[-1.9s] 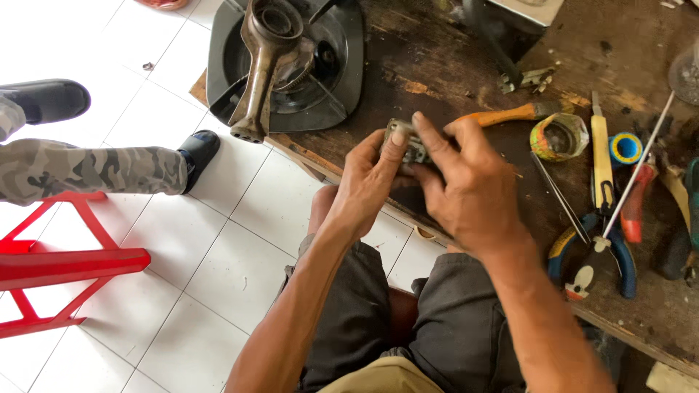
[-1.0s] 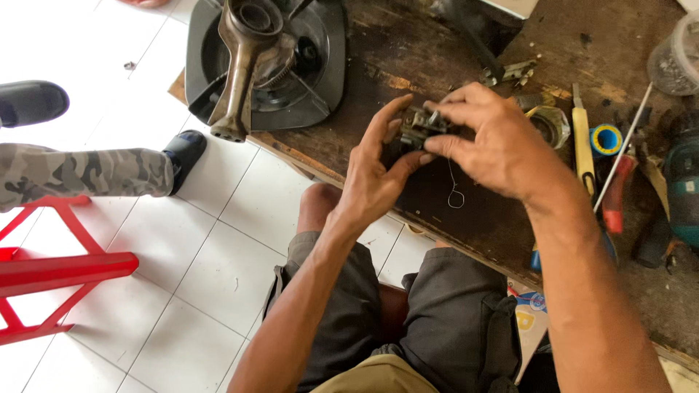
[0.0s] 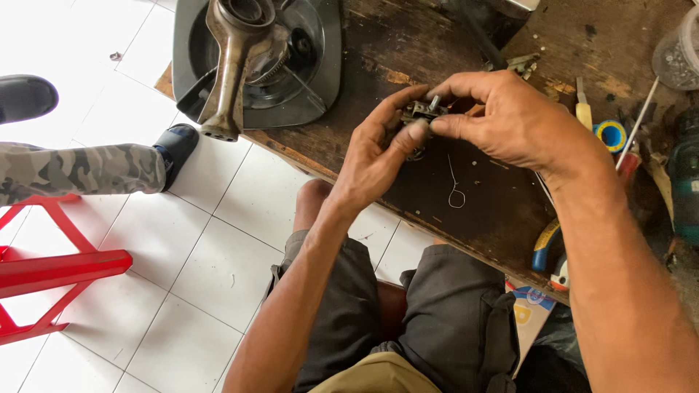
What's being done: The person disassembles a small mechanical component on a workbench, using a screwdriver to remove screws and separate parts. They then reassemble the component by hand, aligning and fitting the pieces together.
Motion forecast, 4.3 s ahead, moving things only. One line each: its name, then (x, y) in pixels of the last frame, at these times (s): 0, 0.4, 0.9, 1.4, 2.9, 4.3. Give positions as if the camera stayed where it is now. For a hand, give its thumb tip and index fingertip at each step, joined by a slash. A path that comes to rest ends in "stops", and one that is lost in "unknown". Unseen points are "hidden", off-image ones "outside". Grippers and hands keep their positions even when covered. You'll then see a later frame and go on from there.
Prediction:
grey cast metal gas valve body: (416, 136) (415, 137) (413, 140) (411, 137) (416, 148) (417, 168)
flat metal bracket plate with spindle: (426, 111) (424, 115) (422, 118) (420, 123) (422, 130) (423, 152)
left hand: (422, 126)/(424, 88) (424, 121)/(430, 105) (422, 128)/(424, 106) (429, 134)/(429, 108) (415, 144)/(416, 120) (416, 152)/(412, 162)
right hand: (433, 126)/(420, 105) (435, 113)/(435, 102) (426, 111)/(430, 114) (420, 111)/(449, 113) (445, 131)/(427, 116) (435, 162)/(426, 139)

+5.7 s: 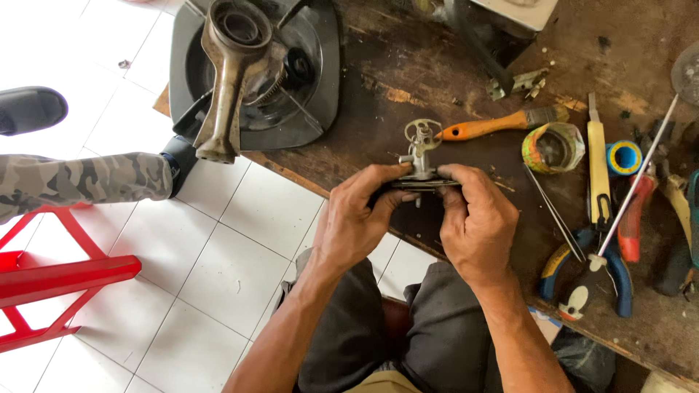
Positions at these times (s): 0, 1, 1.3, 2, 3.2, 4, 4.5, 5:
grey cast metal gas valve body: (422, 151) (391, 148) (393, 148) (389, 147) (394, 154) (404, 157) (409, 150) (421, 151)
flat metal bracket plate with spindle: (421, 184) (426, 163) (428, 159) (435, 166) (429, 166) (443, 174) stops
left hand: (411, 195)/(409, 167) (413, 157)/(393, 131) (406, 153)/(387, 126) (379, 149)/(392, 120) (411, 165)/(388, 127) (429, 169)/(410, 132) (429, 167)/(409, 104) (424, 163)/(433, 107)
right hand: (449, 180)/(441, 168) (453, 156)/(435, 169) (434, 176)/(429, 159) (439, 177)/(436, 176) (440, 178)/(439, 176) (430, 178)/(440, 168) (432, 175)/(443, 172) (435, 176)/(485, 133)

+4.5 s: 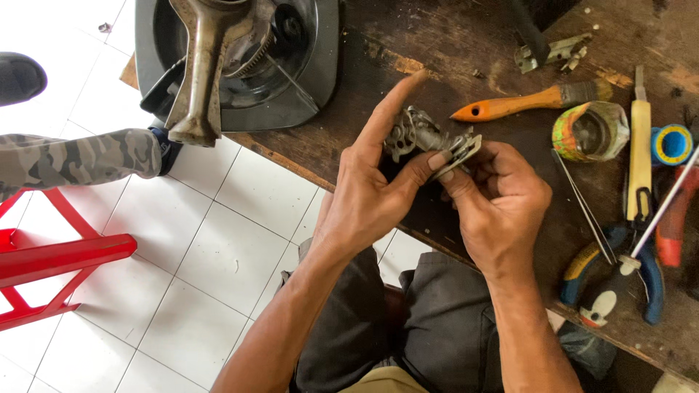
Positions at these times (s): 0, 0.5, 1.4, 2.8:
grey cast metal gas valve body: (417, 133) (431, 135) (454, 140) hidden
flat metal bracket plate with spindle: (458, 156) (459, 158) (477, 166) (420, 130)
left hand: (440, 154)/(419, 76) (435, 149)/(450, 80) (438, 181)/(453, 101) (430, 176)/(392, 97)
right hand: (443, 161)/(456, 158) (446, 163)/(510, 113) (474, 174)/(485, 147) (428, 111)/(442, 145)

